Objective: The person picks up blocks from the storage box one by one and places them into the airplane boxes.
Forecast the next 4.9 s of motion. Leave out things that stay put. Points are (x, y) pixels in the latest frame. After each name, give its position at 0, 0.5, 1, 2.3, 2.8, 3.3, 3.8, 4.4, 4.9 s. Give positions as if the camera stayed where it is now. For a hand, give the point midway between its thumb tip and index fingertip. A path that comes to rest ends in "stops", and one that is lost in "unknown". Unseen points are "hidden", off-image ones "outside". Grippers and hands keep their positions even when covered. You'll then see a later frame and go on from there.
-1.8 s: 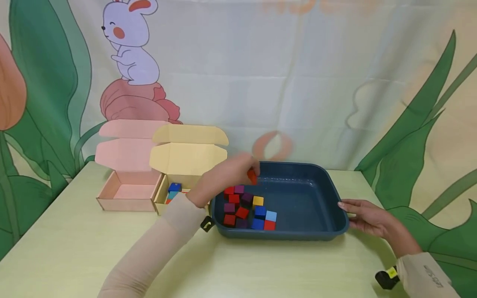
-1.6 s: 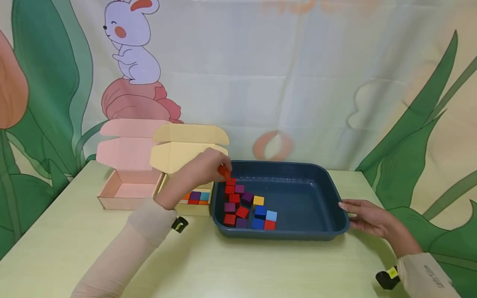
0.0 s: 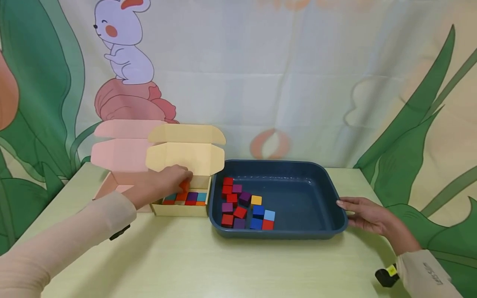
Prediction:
light blue block with a 5: (269, 215) (269, 215) (269, 215) (269, 215) (270, 216) (271, 215) (278, 215) (266, 184) (203, 177)
left hand: (187, 185) (187, 187) (197, 182) (266, 211) (266, 212) (266, 211) (274, 208) (262, 182) (205, 176)

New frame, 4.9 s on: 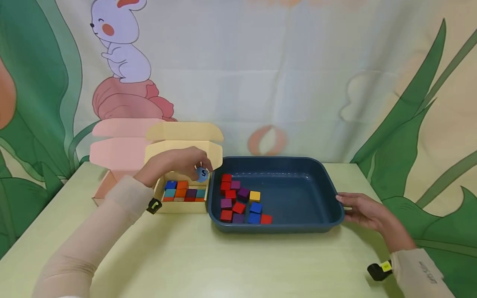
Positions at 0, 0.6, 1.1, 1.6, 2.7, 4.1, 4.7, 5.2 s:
light blue block with a 5: (202, 174) (195, 175) (195, 179) (196, 182) (202, 185) stops
yellow block: (255, 196) (255, 196) (255, 196) (255, 196) (255, 196) (256, 198) (274, 179) (214, 171)
left hand: (204, 173) (198, 178) (197, 181) (197, 183) (199, 183) (247, 196) (267, 179) (214, 171)

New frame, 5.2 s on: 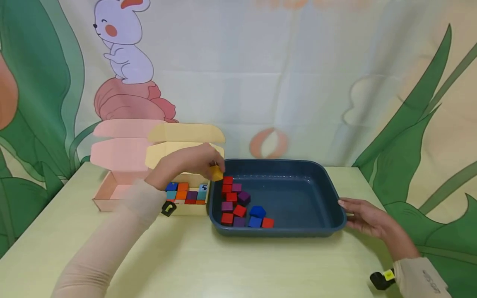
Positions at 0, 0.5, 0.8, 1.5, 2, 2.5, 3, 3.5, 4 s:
yellow block: (215, 173) (189, 176) (193, 181) (195, 187) stops
left hand: (216, 173) (189, 175) (193, 179) (195, 184) (196, 186) (194, 190) (237, 193) (255, 210) (257, 200)

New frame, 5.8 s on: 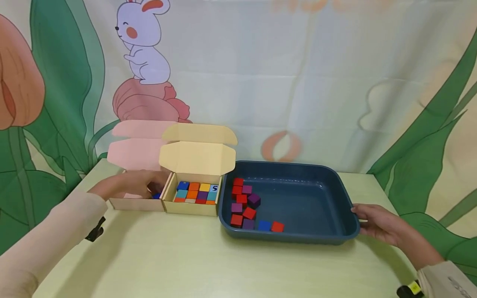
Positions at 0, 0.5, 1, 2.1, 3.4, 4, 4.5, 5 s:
red block: (277, 227) (277, 227) (277, 227) (277, 227) (282, 227) (283, 227) (290, 208) (219, 177)

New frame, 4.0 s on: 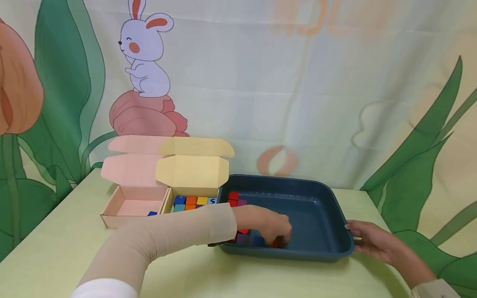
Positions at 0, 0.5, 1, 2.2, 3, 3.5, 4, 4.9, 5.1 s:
red block: (277, 241) (285, 222) (214, 189) (155, 203) (156, 206) stops
left hand: (264, 234) (274, 219) (214, 191) (163, 198) (165, 202) (166, 202) (180, 186) (253, 233) (253, 233)

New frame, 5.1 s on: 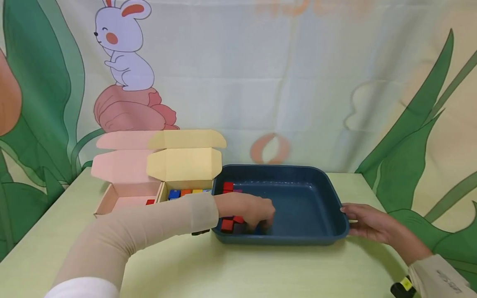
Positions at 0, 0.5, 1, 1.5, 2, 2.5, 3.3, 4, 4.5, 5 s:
dark blue block: (259, 228) (260, 228) (266, 218) (240, 190) (172, 181) (146, 189) (151, 194) (153, 196) stops
left hand: (249, 223) (250, 223) (259, 213) (237, 188) (177, 182) (154, 189) (161, 189) (160, 193) (158, 196) (184, 183)

